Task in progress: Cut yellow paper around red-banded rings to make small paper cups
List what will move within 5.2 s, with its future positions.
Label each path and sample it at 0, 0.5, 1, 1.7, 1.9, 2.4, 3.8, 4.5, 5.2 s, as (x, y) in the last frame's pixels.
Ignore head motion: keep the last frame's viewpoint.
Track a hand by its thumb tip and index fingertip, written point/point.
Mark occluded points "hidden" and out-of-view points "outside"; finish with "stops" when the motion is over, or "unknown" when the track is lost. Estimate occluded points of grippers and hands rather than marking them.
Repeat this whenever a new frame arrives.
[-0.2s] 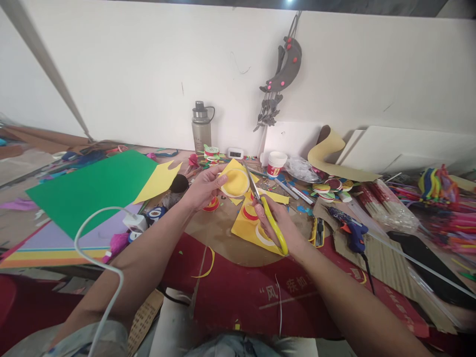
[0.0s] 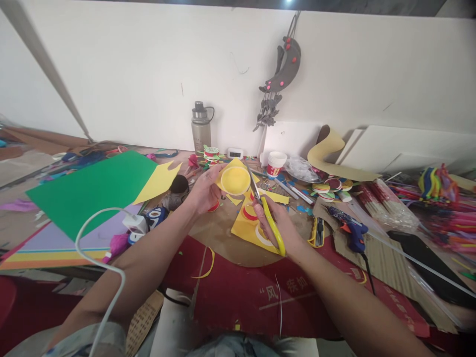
yellow paper offcut: (233, 164) (241, 160) (242, 159) (241, 160) (242, 160) (243, 160) (249, 169) (246, 171) (251, 169)
left hand: (222, 168)/(229, 166) (234, 176)/(230, 177) (230, 174)/(232, 169) (223, 166)/(228, 165) (226, 169)/(228, 167) (226, 168)/(227, 167) (231, 177)/(237, 173) (228, 171)/(227, 164) (234, 175)/(234, 173)

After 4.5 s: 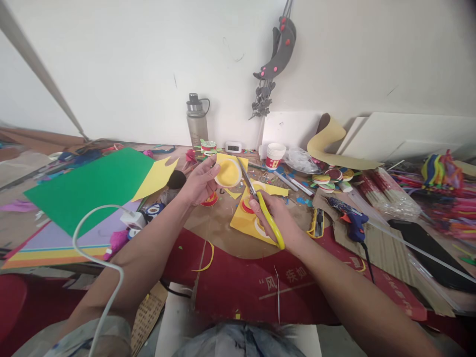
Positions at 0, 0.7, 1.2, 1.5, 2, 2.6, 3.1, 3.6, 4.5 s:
yellow paper offcut: (242, 164) (247, 162) (251, 166) (252, 166) (252, 167) (251, 169) (254, 173) (242, 159) (246, 159)
left hand: (223, 165)/(223, 157) (230, 168)/(230, 167) (235, 173)/(235, 172) (233, 173)/(236, 170) (229, 172)/(233, 168) (228, 169)/(232, 161) (231, 174)/(238, 163) (226, 169)/(232, 161) (230, 172)/(234, 162)

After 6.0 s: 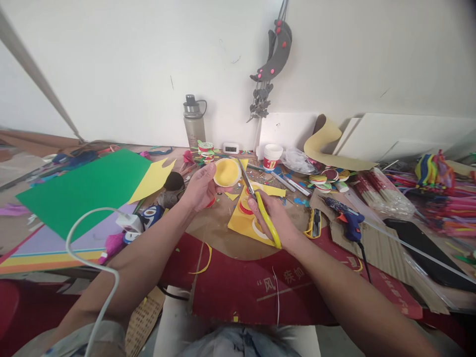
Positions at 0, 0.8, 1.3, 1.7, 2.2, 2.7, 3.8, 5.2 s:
white ring cup with yellow paper base: (227, 173) (232, 174) (231, 174) (229, 174) (227, 174) (225, 175) (219, 175) (215, 176)
left hand: (218, 161)/(226, 162) (227, 172)/(231, 172) (224, 170)/(230, 167) (221, 167)/(227, 165) (222, 167)/(228, 164) (219, 164)/(226, 163) (212, 161)/(218, 162) (207, 165)/(214, 161)
right hand: (243, 199)/(255, 209) (244, 198)/(248, 203) (244, 198)/(249, 206) (242, 199)/(256, 209) (243, 199)/(251, 206) (243, 201)/(250, 209) (239, 204)/(245, 205) (244, 205)/(249, 201)

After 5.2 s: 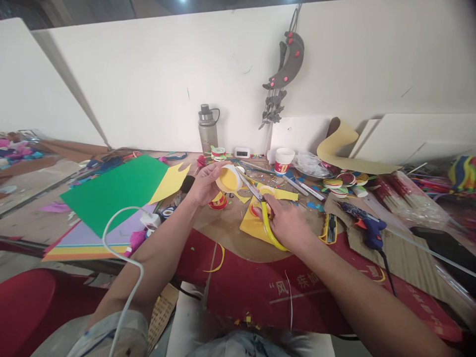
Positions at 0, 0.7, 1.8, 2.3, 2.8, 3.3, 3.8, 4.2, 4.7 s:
scissors with yellow and red handles: (262, 202) (284, 189) (264, 197) (261, 210) (262, 222) (250, 228) (249, 225) (248, 226) (243, 226)
white ring cup with yellow paper base: (228, 178) (230, 175) (229, 171) (235, 232) stops
yellow paper offcut: hidden hidden hidden (228, 243) (222, 256) (215, 263) stops
left hand: (221, 168)/(227, 165) (224, 161)/(229, 166) (232, 170)/(230, 168) (241, 220)/(245, 204) (254, 213)/(244, 213) (264, 211)/(272, 199) (265, 211)/(276, 202) (264, 207)/(260, 207) (264, 212)/(260, 211)
right hand: (256, 207)/(261, 203) (270, 188)/(270, 192) (273, 203)/(260, 183) (272, 209)/(253, 199) (263, 213)/(251, 216) (254, 219)/(240, 221) (256, 213)/(239, 217) (256, 215)/(237, 217) (253, 217)/(235, 221)

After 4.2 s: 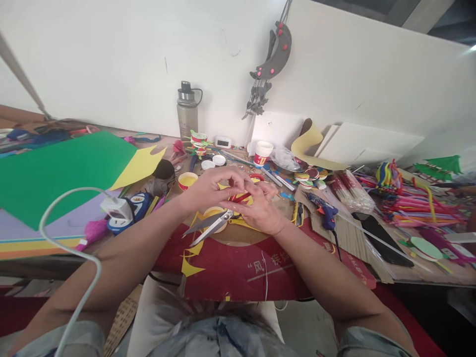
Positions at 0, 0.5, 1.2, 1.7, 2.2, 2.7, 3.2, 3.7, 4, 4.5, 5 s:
scissors with yellow and red handles: (228, 213) (223, 214) (253, 181) (277, 170) (287, 165) (288, 171) (270, 167) (269, 174) (263, 181) (255, 184) (254, 184)
white ring cup with yellow paper base: (215, 219) (215, 219) (215, 219) (215, 219) (215, 221) (214, 222) (227, 166) (233, 168) (233, 171) (227, 171) (228, 173)
yellow paper offcut: (193, 250) (193, 250) (193, 250) (197, 243) (200, 272) (187, 321) hidden hidden hidden hidden hidden
left hand: (247, 192)/(243, 193) (248, 196)/(242, 197) (227, 169)/(216, 180) (196, 227)/(198, 219) (223, 243)/(225, 235) (215, 217)/(215, 213) (235, 158)/(229, 158) (237, 159)/(230, 161) (236, 165)/(230, 165) (239, 171)/(236, 168) (243, 178)/(236, 175)
right hand: (236, 203)/(218, 204) (233, 205)/(216, 208) (255, 189)/(248, 167) (267, 177)/(275, 156) (272, 169)/(279, 155) (280, 164)/(278, 161) (258, 165)/(258, 164) (255, 178)/(257, 172) (249, 186)/(252, 178) (250, 187)/(246, 179) (251, 189)/(245, 178)

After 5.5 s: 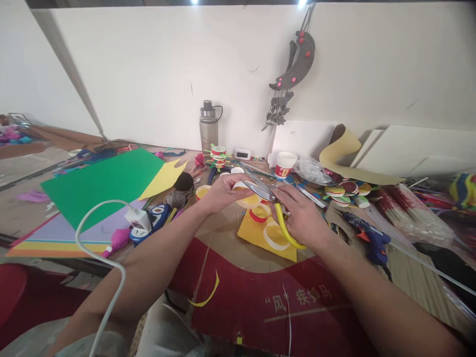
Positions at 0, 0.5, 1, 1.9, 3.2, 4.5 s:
scissors with yellow and red handles: (274, 200) (274, 199) (272, 199) (271, 201) (284, 197) (274, 198)
left hand: (258, 194)/(254, 191) (258, 196)/(250, 189) (258, 198)/(252, 190) (258, 202)/(254, 197) (254, 198)/(251, 190) (251, 186)/(251, 183)
right hand: (271, 207)/(262, 194) (272, 204)/(266, 196) (265, 209)/(263, 196) (269, 209)/(262, 196) (270, 199)/(277, 203) (259, 212)/(266, 197)

